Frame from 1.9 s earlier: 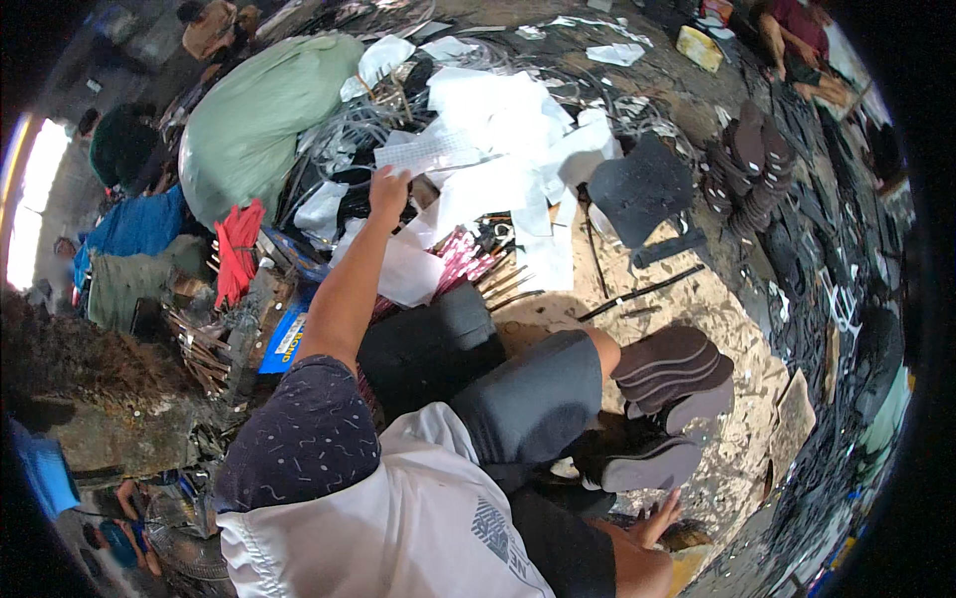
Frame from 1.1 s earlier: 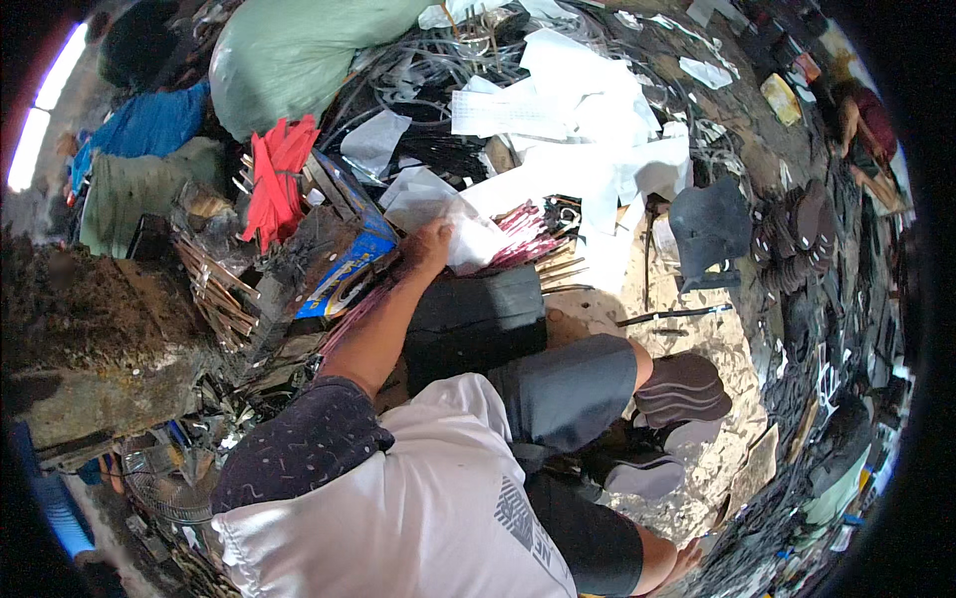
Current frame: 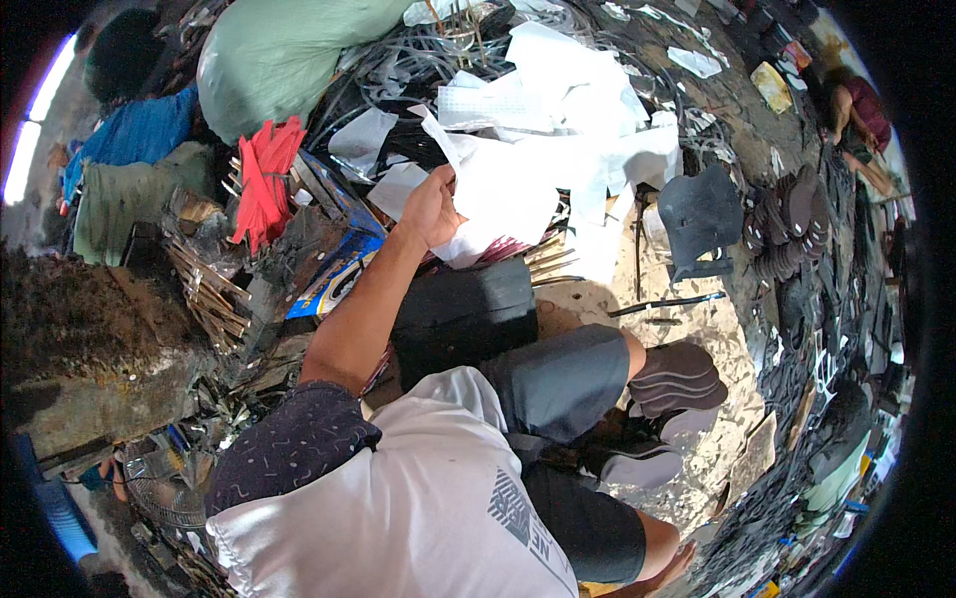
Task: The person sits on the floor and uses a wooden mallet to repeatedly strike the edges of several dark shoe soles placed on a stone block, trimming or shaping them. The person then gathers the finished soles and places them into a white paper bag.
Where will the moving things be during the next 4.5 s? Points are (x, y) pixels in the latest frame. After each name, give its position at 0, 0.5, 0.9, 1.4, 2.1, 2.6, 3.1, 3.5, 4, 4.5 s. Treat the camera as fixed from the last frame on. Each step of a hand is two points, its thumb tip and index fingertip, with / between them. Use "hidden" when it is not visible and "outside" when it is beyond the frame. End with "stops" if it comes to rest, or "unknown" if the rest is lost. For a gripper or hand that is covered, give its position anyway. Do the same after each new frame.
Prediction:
wide white label sheet: (496, 187) (483, 230) stops
long white sticker sheet: hidden hidden hidden (527, 105) (456, 96) (441, 63) (772, 340) (744, 490) (687, 503) (675, 486)
left hand: (452, 167)/(476, 161) (414, 180)/(395, 169) (562, 138)/(556, 112) (520, 75)/(508, 71) (452, 46)/(451, 52) (428, 13)/(482, 4) (836, 299)/(835, 346) (691, 495)/(695, 476) (679, 461)/(674, 460) (663, 473)/(659, 473)
right hand: (692, 547)/(694, 541) (689, 547)/(693, 543) (668, 563)/(666, 566) outside (650, 580)/(657, 583) (640, 585)/(648, 585) (752, 429)/(757, 400) (712, 496)/(714, 489) (674, 515)/(667, 512) (658, 488)/(662, 488)

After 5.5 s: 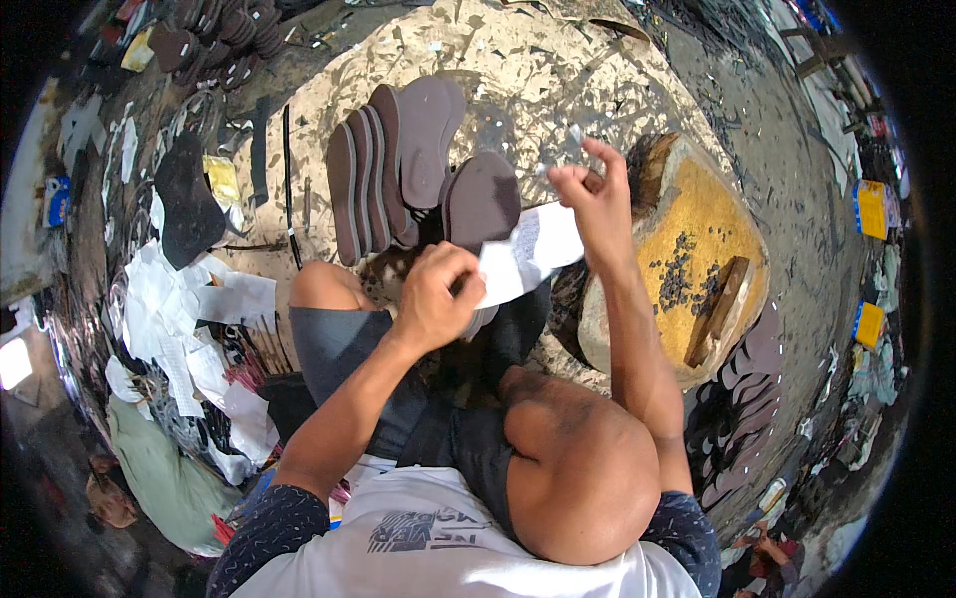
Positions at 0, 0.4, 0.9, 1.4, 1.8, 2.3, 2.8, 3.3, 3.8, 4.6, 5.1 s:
long white sticker sheet: (526, 254) (539, 251) (516, 278) (535, 236) (504, 162) (471, 154) (471, 155) (525, 274) (537, 282) (536, 266) (471, 188)
pair of brown soles: (481, 224) (484, 217) (471, 245) (578, 158) (593, 169) stops
pair of brown soles: hidden hidden hidden (468, 278) (468, 278) (468, 278) (468, 278) (468, 278) (477, 227) (553, 161) (600, 167)
left hand: (479, 273)/(473, 275) (498, 300)/(491, 294) (482, 337)/(478, 331) (463, 239)/(466, 240) (440, 193)/(437, 187) (465, 202)/(460, 185) (466, 193)/(461, 177) (475, 276)/(480, 271) (493, 322)/(477, 319) (477, 275)/(484, 255) (431, 208)/(428, 191)
right hand: (553, 172)/(581, 146) (511, 156)/(538, 129) (487, 176)/(504, 175) (590, 124)/(589, 112) (485, 195)/(489, 186) (482, 192)/(491, 186) (489, 194)/(496, 172) (539, 155)/(560, 133) (510, 162)/(521, 160) (565, 125)/(564, 109) (473, 206)/(477, 193)

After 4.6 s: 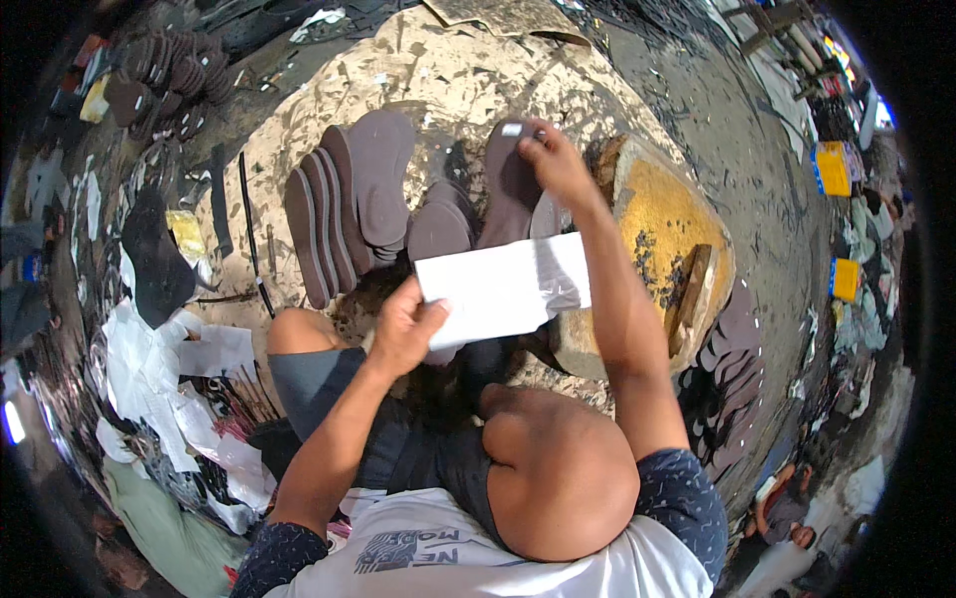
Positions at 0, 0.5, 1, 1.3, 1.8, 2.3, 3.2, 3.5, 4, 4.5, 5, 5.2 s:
long white sticker sheet: (502, 289) (433, 219) (419, 207) (423, 223) (345, 247) (259, 259) (174, 462) (204, 483) (204, 483) (204, 483) (204, 483) hidden
narrow white label sheet: hidden hidden hidden hidden hidden hidden (194, 433) (194, 433) (154, 495) (158, 489) hidden hidden
pair of brown soles: (548, 189) (548, 189) (548, 189) (548, 189) (534, 162) hidden hidden hidden hidden hidden hidden hidden
pair of brown soles: (509, 182) (556, 186) (556, 186) (556, 186) (555, 165) (542, 156) (554, 166) (553, 164) (568, 162) (544, 175) (482, 174) (482, 174)
left hand: (446, 305)/(451, 284) (395, 244)/(390, 226) (425, 251)/(415, 229) (404, 256)/(395, 234) (287, 290)/(286, 266) (202, 327)/(194, 291) (175, 510)/(177, 519) (217, 438)/(195, 452) (171, 482)/(172, 483) (198, 460)/(174, 486) (288, 411)/(264, 408) (293, 423)/(267, 416)
right hand: (518, 145)/(517, 129) (435, 239)/(438, 225) (434, 239)/(441, 225) (483, 219)/(483, 210) (532, 171)/(574, 137) (534, 192)/(561, 143) (543, 164)/(563, 137) (559, 172)/(578, 163) (570, 166)/(592, 155) (547, 172)/(565, 166) (517, 181)/(532, 169) (523, 190)/(534, 175)

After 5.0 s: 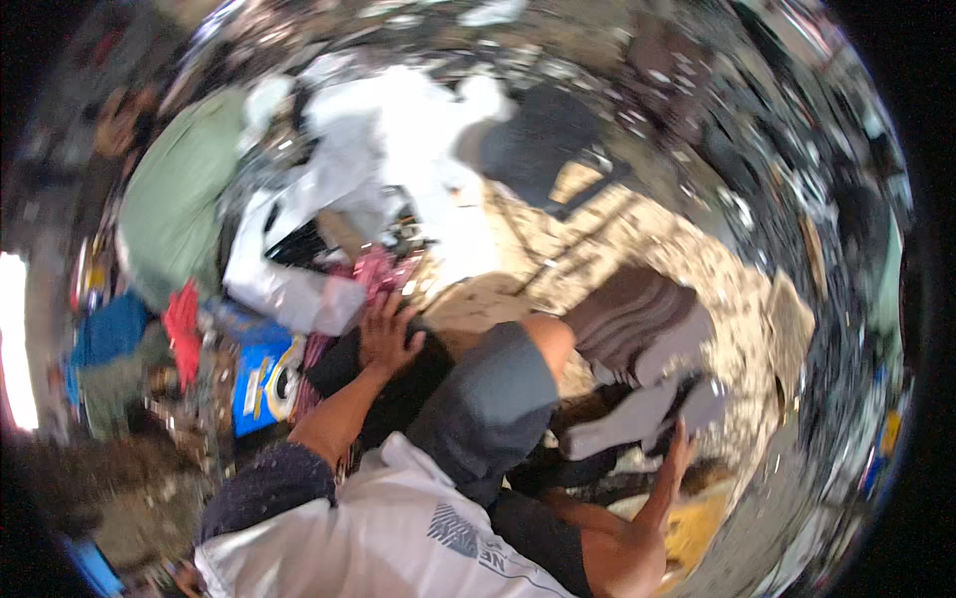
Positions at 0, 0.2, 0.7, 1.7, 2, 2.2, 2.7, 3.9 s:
left hand: (417, 331)/(407, 305) (401, 336)/(397, 309) (482, 412)/(459, 413) outside outside outside outside outside
right hand: (682, 416)/(689, 416) (679, 424)/(686, 421) outside outside outside outside outside outside

